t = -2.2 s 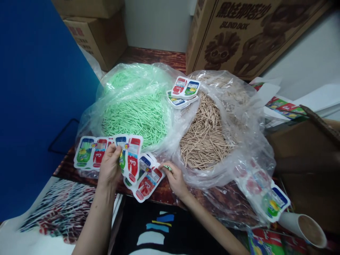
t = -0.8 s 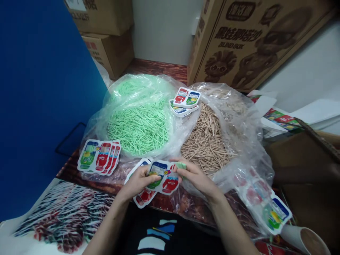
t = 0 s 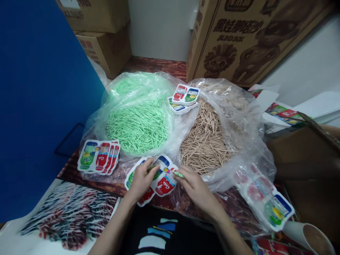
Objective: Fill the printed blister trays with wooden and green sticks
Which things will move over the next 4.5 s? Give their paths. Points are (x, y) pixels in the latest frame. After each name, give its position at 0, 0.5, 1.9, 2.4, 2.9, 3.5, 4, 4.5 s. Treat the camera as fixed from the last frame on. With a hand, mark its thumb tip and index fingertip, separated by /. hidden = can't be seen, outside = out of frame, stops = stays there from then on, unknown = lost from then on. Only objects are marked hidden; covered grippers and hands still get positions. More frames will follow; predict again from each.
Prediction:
printed cola and lime pouch: (161, 176) (168, 179) (171, 179) (170, 176) (172, 179) (168, 172) (165, 173) (171, 180)
bunch of green sticks: (179, 174) (198, 160) hidden hidden hidden hidden hidden hidden
left hand: (159, 166)/(158, 170) (163, 168)/(168, 169) (165, 170)/(167, 168) (173, 174)/(172, 175) (178, 177)/(175, 180) (173, 172)/(171, 172) (170, 171)/(168, 172) (177, 179)/(172, 182)
right hand: (176, 176)/(178, 185) (191, 156)/(186, 158) (179, 165)/(176, 170) (177, 169)/(183, 178) (186, 171)/(186, 179) (220, 163)/(225, 147) (226, 158)/(224, 156) (222, 153)/(217, 153)

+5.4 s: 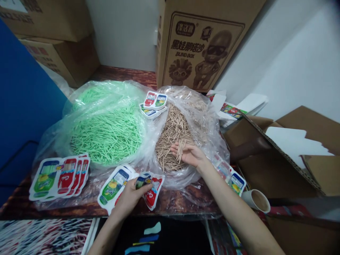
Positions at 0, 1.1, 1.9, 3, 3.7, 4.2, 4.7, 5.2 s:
printed cola and lime pouch: (149, 188) (129, 182) (143, 184) (155, 182) (146, 178) (82, 188) (57, 179) (57, 179)
bunch of wooden sticks: (180, 149) (163, 190) (170, 170) (171, 158) (152, 171) hidden hidden hidden
left hand: (153, 185)/(150, 188) (134, 178)/(132, 175) (148, 182)/(147, 179) (158, 182)/(156, 182) (148, 176)/(148, 178) (83, 179)/(83, 178) (96, 178)/(95, 176) (105, 178)/(107, 177)
right hand: (181, 150)/(177, 144) (160, 190)/(154, 191) (166, 169)/(160, 169) (172, 152)/(170, 152) (157, 172)/(152, 174) (154, 174)/(150, 169) (142, 179)/(138, 182) (135, 178)/(130, 181)

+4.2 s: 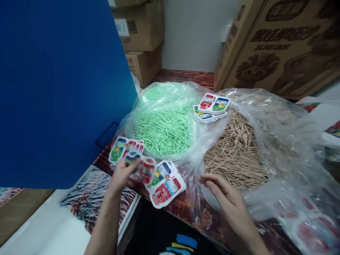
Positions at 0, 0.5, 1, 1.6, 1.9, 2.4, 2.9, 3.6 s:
printed cola and lime pouch: (139, 166) (125, 152) stops
printed cola and lime pouch: (165, 183) (165, 183) (161, 180) (166, 185) (169, 184) stops
left hand: (143, 160)/(142, 159) (148, 163)/(148, 161) (154, 165)/(155, 166) (163, 172)/(160, 178) (166, 174)/(165, 178) (165, 172)/(165, 179) (162, 172)/(162, 179) (163, 169)/(162, 176)
right hand: (207, 184)/(201, 177) (189, 183)/(184, 184) (181, 178)/(176, 179) (175, 169)/(177, 176) (174, 169)/(177, 175) (178, 152)/(178, 156) (183, 141)/(186, 140) (180, 132)/(182, 135)

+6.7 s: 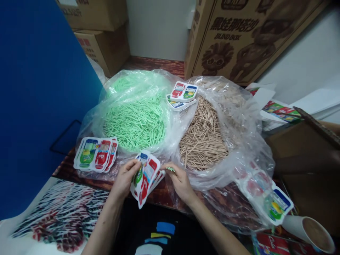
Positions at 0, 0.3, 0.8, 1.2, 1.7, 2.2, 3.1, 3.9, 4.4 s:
printed cola and lime pouch: (146, 177) (153, 191) (156, 180) (160, 179) (170, 175) (174, 165) (184, 169) (181, 177) (178, 168)
bunch of green sticks: (171, 169) (171, 162) (172, 157) (172, 152) (175, 145) (178, 145) hidden hidden hidden
left hand: (142, 165)/(142, 166) (150, 175)/(150, 180) (150, 165)/(153, 166) (155, 165)/(158, 169) (162, 159)/(164, 163) (166, 155)/(170, 155) (177, 162)/(177, 159) (183, 172)/(185, 173) (181, 165)/(180, 169)
right hand: (167, 169)/(160, 170) (167, 163)/(161, 164) (168, 157)/(161, 158) (168, 154)/(162, 155) (176, 138)/(176, 139) (177, 151)/(175, 140) (185, 158)/(180, 158) (188, 166)/(191, 176) (199, 150)/(193, 147)

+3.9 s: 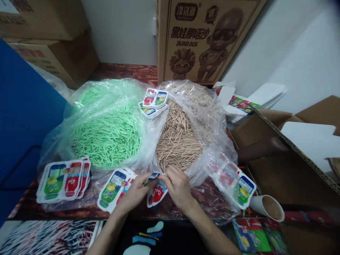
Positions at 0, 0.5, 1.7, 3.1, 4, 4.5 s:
printed cola and lime pouch: (156, 188) (152, 179) (146, 169) (153, 157) (125, 181) (124, 186)
bunch of wooden sticks: hidden hidden (177, 147) (164, 166) (155, 193) (155, 199)
left hand: (158, 182)/(160, 182) (155, 176)/(155, 179) (150, 169)/(150, 169) (159, 153)/(157, 152) (132, 176)/(132, 172) (130, 180)/(129, 175)
right hand: (160, 175)/(165, 184) (173, 155)/(168, 152) (173, 148)/(176, 146) (157, 160)/(160, 163) (152, 193)/(149, 194) (151, 196)/(146, 199)

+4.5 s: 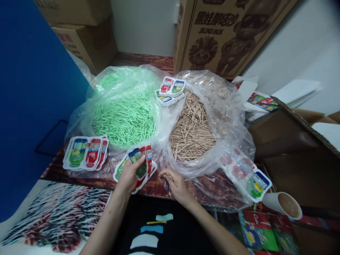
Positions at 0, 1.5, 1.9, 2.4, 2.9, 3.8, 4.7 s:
printed cola and lime pouch: (141, 161) (156, 162) (159, 163) hidden hidden (164, 167) hidden
bunch of wooden sticks: (168, 178) (180, 154) (181, 155) (191, 146) (187, 146) (178, 148) hidden
left hand: (147, 156)/(145, 153) (161, 160)/(161, 161) (163, 160)/(163, 164) unknown
right hand: (165, 174)/(159, 177) (174, 153)/(169, 155) (175, 153)/(171, 156) (191, 145)/(189, 148) (179, 180)/(176, 184) (177, 141)/(176, 144) (167, 154)/(164, 153)

